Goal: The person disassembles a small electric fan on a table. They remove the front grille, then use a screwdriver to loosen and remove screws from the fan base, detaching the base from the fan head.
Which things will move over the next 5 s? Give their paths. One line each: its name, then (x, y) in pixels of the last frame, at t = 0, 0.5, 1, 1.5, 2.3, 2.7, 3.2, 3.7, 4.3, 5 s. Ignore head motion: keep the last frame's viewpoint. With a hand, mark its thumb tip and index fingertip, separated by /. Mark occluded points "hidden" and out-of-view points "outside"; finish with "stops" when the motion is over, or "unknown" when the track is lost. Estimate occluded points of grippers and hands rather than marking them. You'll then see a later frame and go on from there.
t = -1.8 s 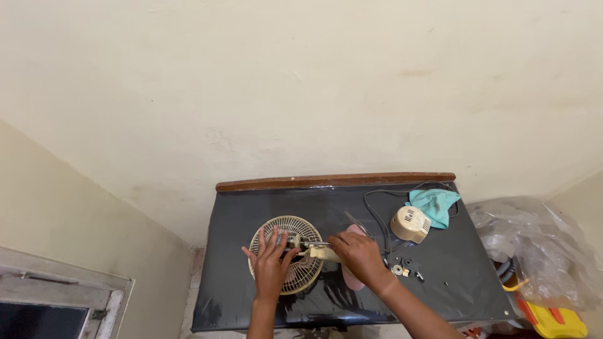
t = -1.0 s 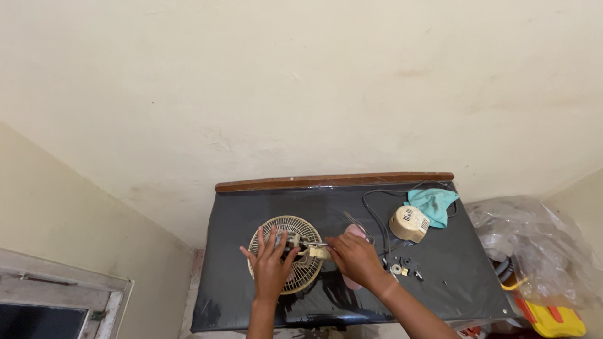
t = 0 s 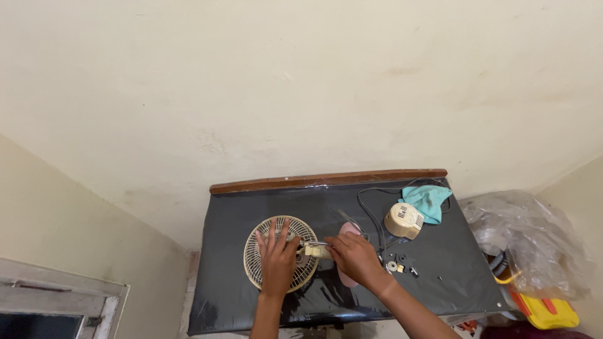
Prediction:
blue-handled screwdriver: (331, 244) (334, 244) (348, 236) (388, 239) (408, 264) (408, 266) (422, 281) (429, 282) (434, 277) (431, 277)
left hand: (295, 245)/(299, 238) (303, 247)/(302, 241) (314, 247)/(320, 237) (368, 254)/(377, 243) (390, 281)/(399, 271) (407, 295)/(415, 285) (393, 283)/(401, 275) (400, 295)/(396, 266) (411, 302)/(409, 274) (432, 298)/(435, 269)
right hand: (328, 248)/(328, 241) (333, 249)/(332, 239) (350, 245)/(345, 230) (392, 255)/(384, 236) (409, 279)/(397, 256) (409, 283)/(404, 264) (423, 296)/(416, 278) (431, 297)/(422, 278) (439, 294)/(432, 276) (434, 293)/(428, 276)

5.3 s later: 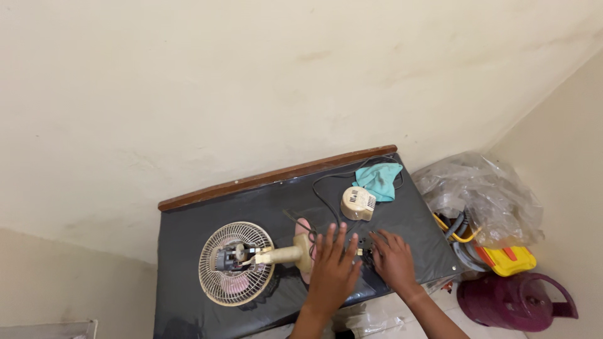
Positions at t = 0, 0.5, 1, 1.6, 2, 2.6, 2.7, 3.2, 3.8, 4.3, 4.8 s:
small whitish plastic gearbox: (240, 251) (240, 251) (242, 248) (243, 244) (244, 241) (242, 243) (243, 243) (254, 232) (251, 240) (259, 238) (281, 233)
left hand: (360, 264)/(355, 236) (305, 254)/(296, 227) (267, 254)/(254, 229) (251, 254)/(238, 231) (247, 254)/(239, 235) (245, 253)/(237, 237) (244, 254)/(238, 238) (246, 255)/(239, 238) (249, 256)/(236, 233) (253, 255)/(234, 234) (269, 257)/(250, 234)
right hand: (375, 250)/(372, 233) (333, 237)/(328, 223) (285, 240)/(278, 221) (261, 246)/(253, 231) (246, 247)/(240, 234) (245, 245)/(239, 233) (247, 242)/(240, 233) (248, 234)/(245, 220) (240, 251)/(239, 233) (258, 248)/(255, 229) (278, 243)/(274, 225)

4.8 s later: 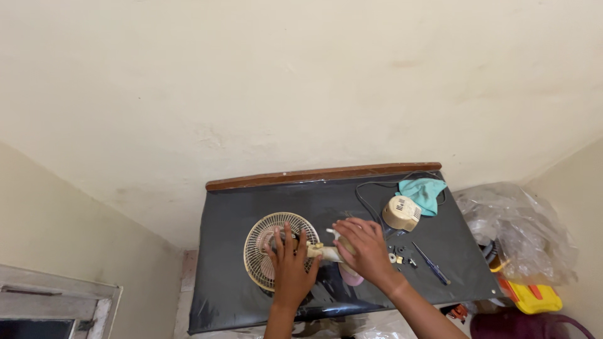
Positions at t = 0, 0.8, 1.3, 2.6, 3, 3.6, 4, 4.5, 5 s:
small whitish plastic gearbox: (337, 234) (380, 240) (404, 248) (412, 271) (411, 273) (409, 267) (407, 262) stops
left hand: (320, 256)/(304, 231) (376, 270)/(365, 236) (413, 286)/(406, 247) (415, 298)/(408, 263) (412, 297)/(405, 262) (415, 294)/(410, 259) (398, 287)/(397, 260) (375, 286)/(375, 260) (346, 275)/(336, 248)
right hand: (336, 244)/(335, 225) (380, 249)/(382, 231) (406, 258)/(410, 238) (414, 278)/(414, 261) (411, 283)/(414, 263) (401, 282)/(403, 257) (379, 287)/(378, 255) (367, 289)/(370, 258) (352, 288)/(358, 279)

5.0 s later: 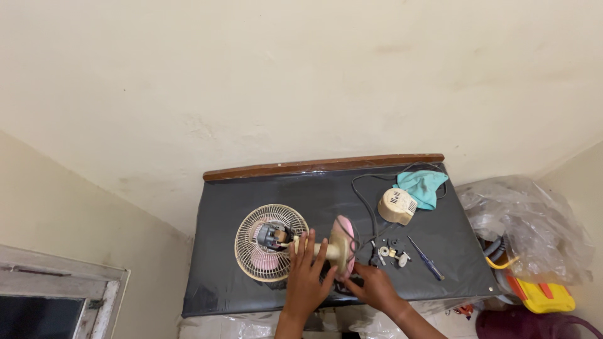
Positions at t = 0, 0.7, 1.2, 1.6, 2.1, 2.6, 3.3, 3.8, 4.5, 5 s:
cream and pink table fan: (292, 246) (287, 232) (289, 230) (286, 226) (286, 221) (286, 217) (288, 212) (287, 211) (294, 207) (289, 212)
left hand: (335, 267)/(325, 239) (322, 266)/(308, 237) (301, 273)/(291, 237) (279, 267)/(289, 234) (279, 261)/(290, 227) (280, 256)/(289, 225) (297, 249)/(298, 223) (318, 249)/(315, 233) (316, 248)/(294, 224) (290, 239)/(276, 218)
right hand: (343, 281)/(349, 272) (340, 245)/(342, 246) (344, 230)/(344, 237) (343, 221)/(342, 228) (345, 216)/(339, 217) (337, 224)/(340, 215) (343, 213)/(340, 218) (346, 210)/(341, 217) (350, 210)/(346, 212) (348, 208)/(353, 206)

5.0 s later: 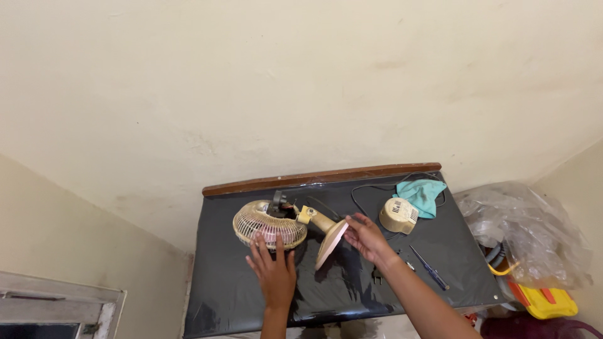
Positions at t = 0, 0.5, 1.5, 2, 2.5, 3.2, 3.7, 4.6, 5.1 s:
cream and pink table fan: (290, 224) (288, 224) (287, 223) (286, 225) (281, 231) (280, 232) (282, 238) stops
left hand: (292, 252)/(278, 232) (282, 251)/(274, 232) (273, 247)/(268, 229) (274, 254)/(268, 235) (272, 269)/(262, 256) (314, 283)/(295, 257) (342, 282)/(338, 256) (379, 295)/(380, 265) (390, 298)/(396, 269)
right hand: (349, 218)/(353, 215) (348, 223)/(352, 214) (331, 250)/(349, 219) (335, 246)/(348, 221) (330, 249)/(338, 227) (330, 248)/(338, 224) (350, 258)/(356, 235) (391, 280)/(397, 257) (408, 287)/(415, 264)

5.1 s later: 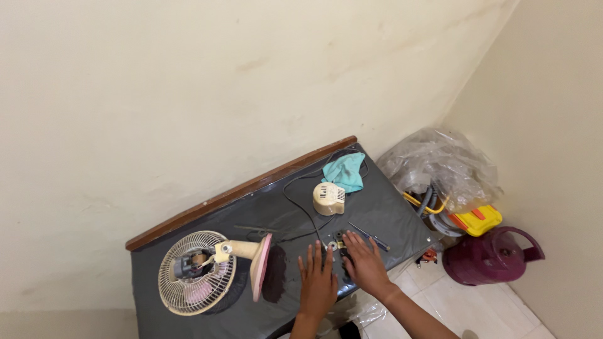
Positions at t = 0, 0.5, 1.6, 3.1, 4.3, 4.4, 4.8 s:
cream and pink table fan: (216, 261) (216, 261) (216, 261) (216, 261) (210, 241) (210, 241) (206, 245)
blue-handled screwdriver: (369, 236) (369, 236) (358, 240) (299, 275) (282, 267) (281, 266) (270, 260)
left hand: (334, 275)/(329, 247) (351, 275)/(346, 246) (343, 272)/(337, 244) (259, 294)/(245, 282) (218, 266)/(215, 257) (218, 264)/(216, 257) (218, 266)/(202, 242)
right hand: (346, 259)/(345, 235) (372, 251)/(371, 233) (367, 254)/(359, 234) (299, 282)/(292, 272) (282, 276)/(274, 264) (279, 275)/(272, 262) (269, 269)/(261, 256)

